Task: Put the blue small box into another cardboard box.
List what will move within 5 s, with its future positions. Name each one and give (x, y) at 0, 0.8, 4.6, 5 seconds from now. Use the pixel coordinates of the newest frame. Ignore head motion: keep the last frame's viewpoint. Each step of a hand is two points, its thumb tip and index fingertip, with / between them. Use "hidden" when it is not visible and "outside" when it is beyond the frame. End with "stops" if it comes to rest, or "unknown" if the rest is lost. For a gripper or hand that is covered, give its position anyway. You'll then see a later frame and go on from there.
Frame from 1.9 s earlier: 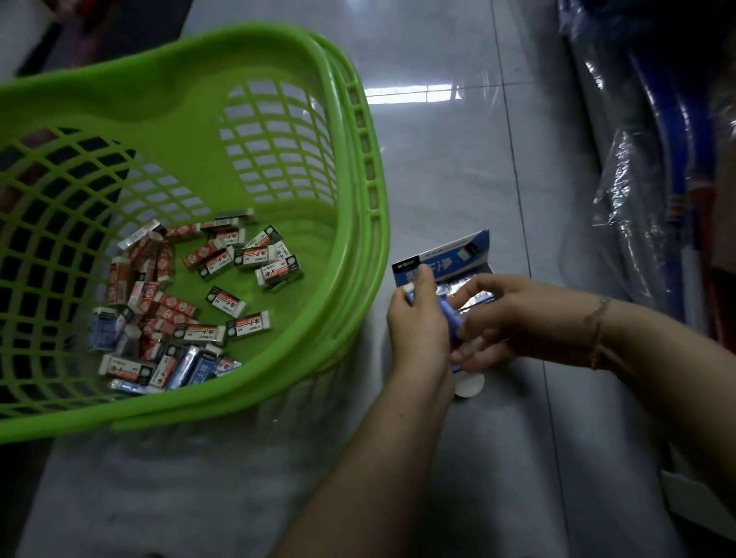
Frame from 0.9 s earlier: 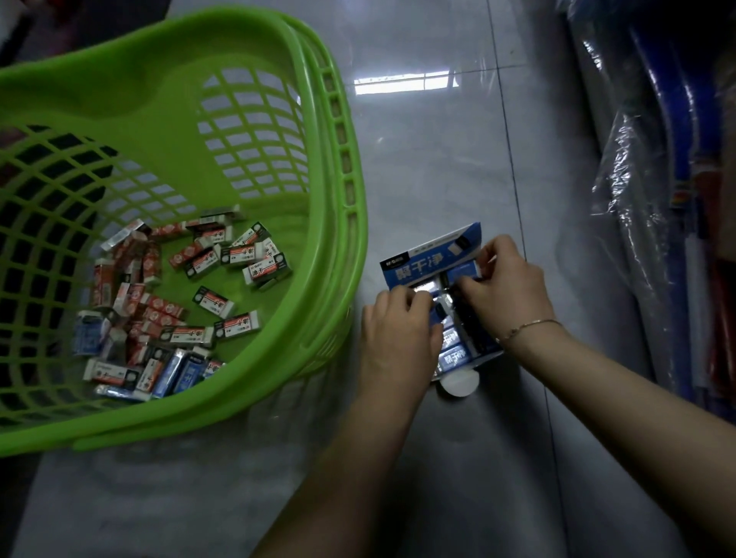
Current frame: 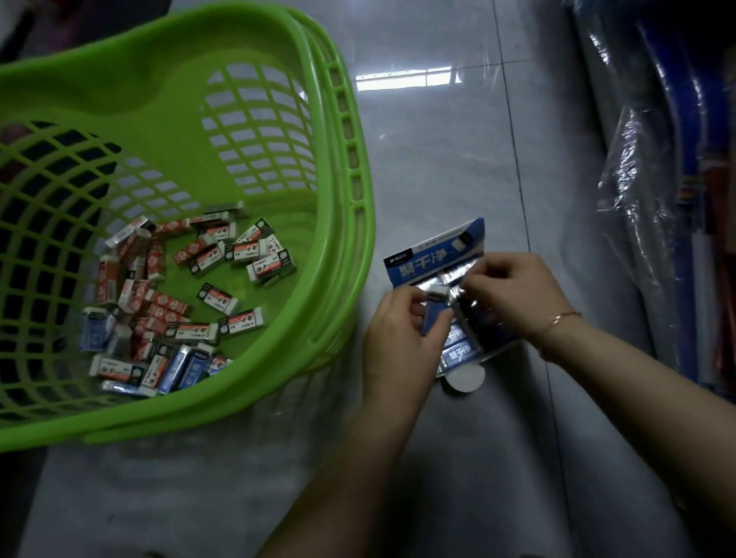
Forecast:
left hand: (450, 311)/(433, 294) (430, 310)/(403, 301) (146, 377)/(157, 344) (134, 329)/(145, 310)
right hand: (468, 279)/(462, 287) (439, 290)/(448, 290) unknown

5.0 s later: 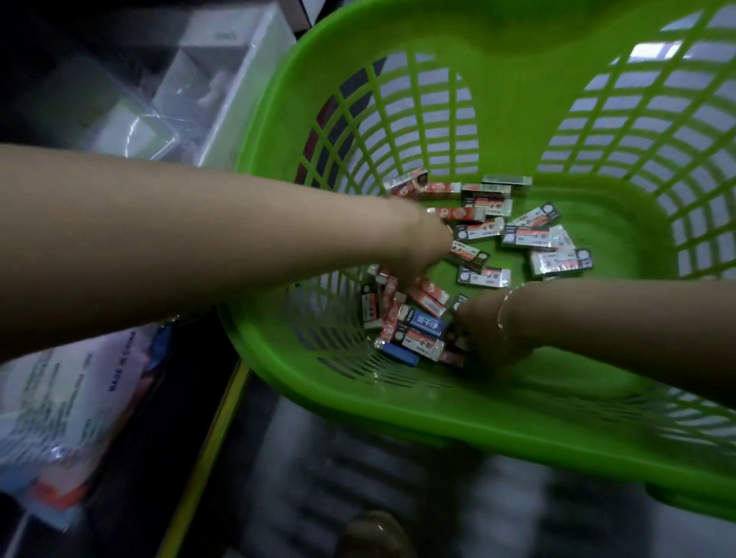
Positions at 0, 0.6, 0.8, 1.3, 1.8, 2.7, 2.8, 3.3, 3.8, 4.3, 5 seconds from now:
handful of small blue eraser boxes: hidden hidden (428, 320) outside outside outside outside outside outside outside outside
small blue eraser box: (398, 353) (407, 357) (386, 335) (687, 68) outside outside outside outside hidden hidden hidden
left hand: (409, 290)/(414, 272) (399, 357)/(396, 341) (394, 338)/(377, 323) outside outside outside outside outside outside outside outside
right hand: (484, 368)/(468, 349) (421, 334)/(425, 313) (425, 335)/(436, 310) outside outside outside outside outside outside outside outside

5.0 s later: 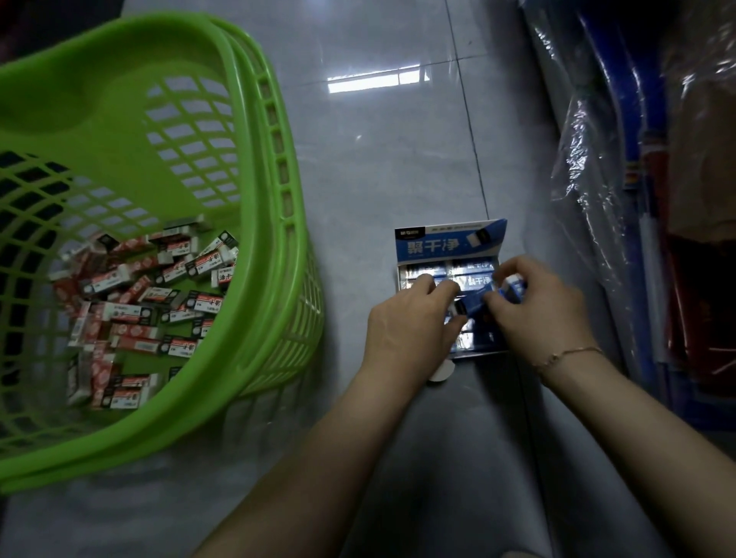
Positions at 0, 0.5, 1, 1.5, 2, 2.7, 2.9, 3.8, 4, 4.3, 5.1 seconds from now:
handful of small blue eraser boxes: (495, 295) (492, 293) (482, 293) (480, 303) (473, 316) hidden hidden hidden hidden hidden hidden
small blue eraser box: hidden hidden (467, 318) (423, 309) (424, 315) (436, 326) (435, 326) (433, 322) stops
small blue eraser box: hidden hidden hidden hidden hidden hidden hidden (431, 306) (457, 304) (453, 335) hidden
left hand: (465, 315)/(453, 289) (459, 296)/(449, 281) (467, 292)/(466, 295) (428, 308)/(408, 310) (428, 321)/(431, 294) (434, 329)/(419, 310) (432, 328)/(427, 304) (415, 286)/(432, 265) (441, 307)/(460, 290) (423, 332)/(419, 297) (453, 333)/(436, 257)
right hand: (491, 288)/(494, 282) (487, 299)/(494, 276) (466, 294)/(451, 263) (486, 309)/(485, 291) (478, 326)/(472, 309) (450, 326)/(444, 313) (446, 317)/(443, 309) (442, 308)/(439, 298) (473, 292)/(477, 289) (470, 326)/(474, 323) (461, 301)/(461, 249)

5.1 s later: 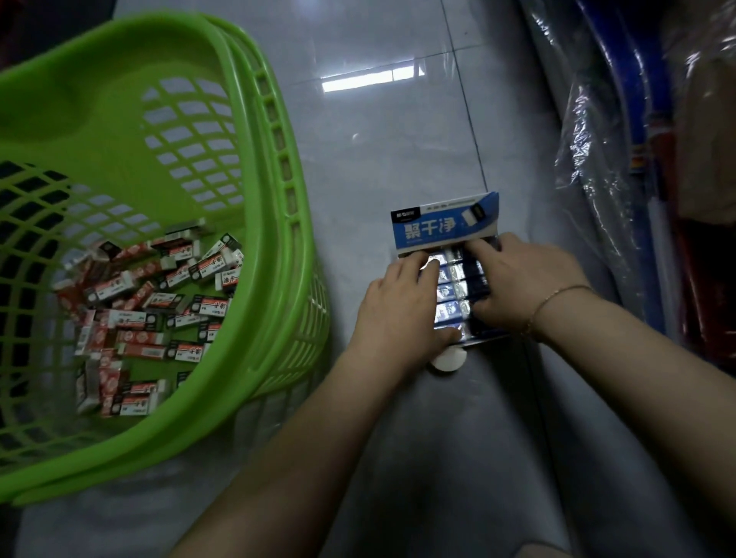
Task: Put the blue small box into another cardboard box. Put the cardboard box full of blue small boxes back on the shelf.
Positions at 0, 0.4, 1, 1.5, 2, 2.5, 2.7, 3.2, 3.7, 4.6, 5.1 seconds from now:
blue cardboard display box: (452, 272) (453, 273) (453, 277) (511, 234) hidden hidden hidden hidden hidden hidden hidden
left hand: (461, 326)/(441, 250) (455, 323)/(439, 249) (429, 298)/(403, 270) (431, 251)/(437, 256) unknown
right hand: (467, 294)/(465, 242) (457, 284)/(461, 252) (475, 276)/(469, 254) (567, 226)/(549, 217) unknown

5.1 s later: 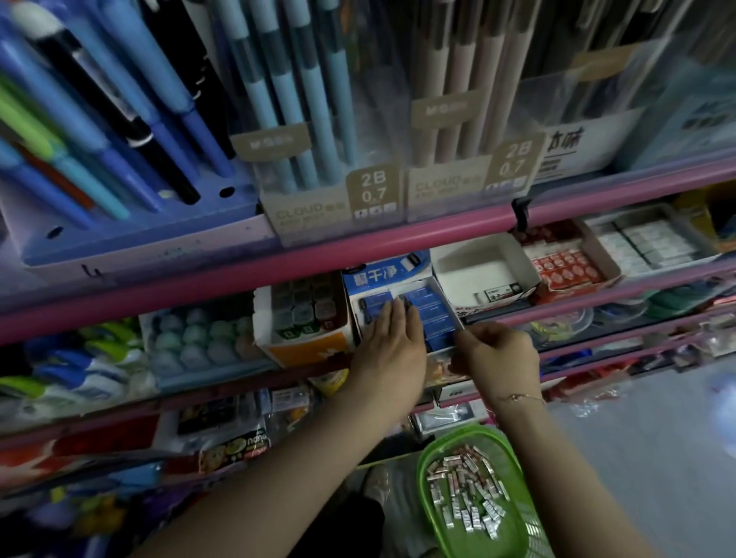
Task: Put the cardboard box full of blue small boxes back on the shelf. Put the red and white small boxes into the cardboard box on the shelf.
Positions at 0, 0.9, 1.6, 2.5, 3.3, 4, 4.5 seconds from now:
blue cardboard display box: (400, 305) (391, 289) (383, 287) (381, 285) hidden hidden hidden
left hand: (423, 351)/(410, 295) (414, 305)/(411, 274) (390, 304)/(384, 288) (511, 515)/(523, 522) (458, 492)/(479, 484) (451, 471)/(472, 479) (466, 498)/(472, 494)
right hand: (457, 334)/(452, 346) (448, 341)/(451, 332) (410, 312)/(397, 279) (592, 508)/(585, 492) (491, 534)/(506, 518) (460, 528)/(486, 512) (451, 521)/(471, 499)

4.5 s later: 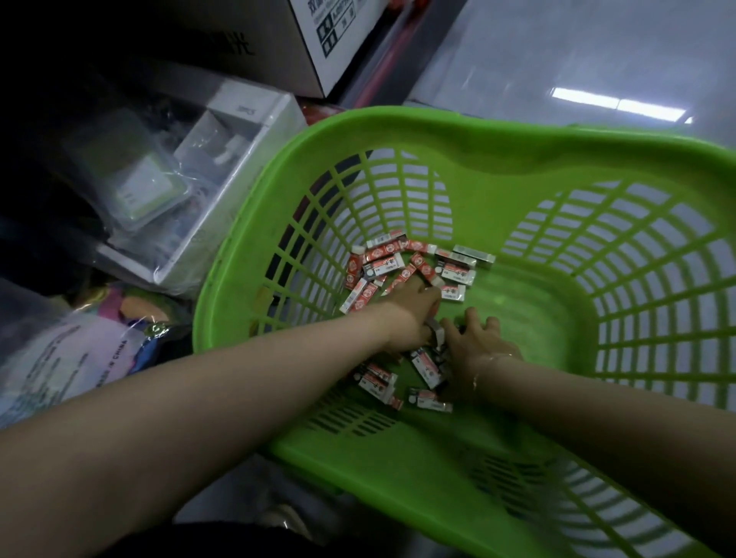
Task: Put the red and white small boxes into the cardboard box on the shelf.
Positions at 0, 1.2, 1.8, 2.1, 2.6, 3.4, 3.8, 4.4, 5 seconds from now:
handful of red and white eraser boxes: hidden (484, 315) (485, 284) (510, 277) (489, 256) (514, 202) hidden hidden hidden
handful of red and white eraser boxes: hidden (437, 330) (429, 328) (443, 342) (422, 280) (419, 247) hidden hidden hidden
left hand: (429, 330)/(433, 313) (435, 347)/(439, 304) (430, 298)/(448, 313) (466, 358)/(457, 319) (429, 259)/(439, 268) (452, 187)/(436, 194) unknown
right hand: (440, 395)/(441, 323) (474, 344)/(482, 294) (484, 303)/(477, 274) (492, 288)/(494, 269) (458, 255)/(460, 256) (477, 216)/(483, 182) unknown

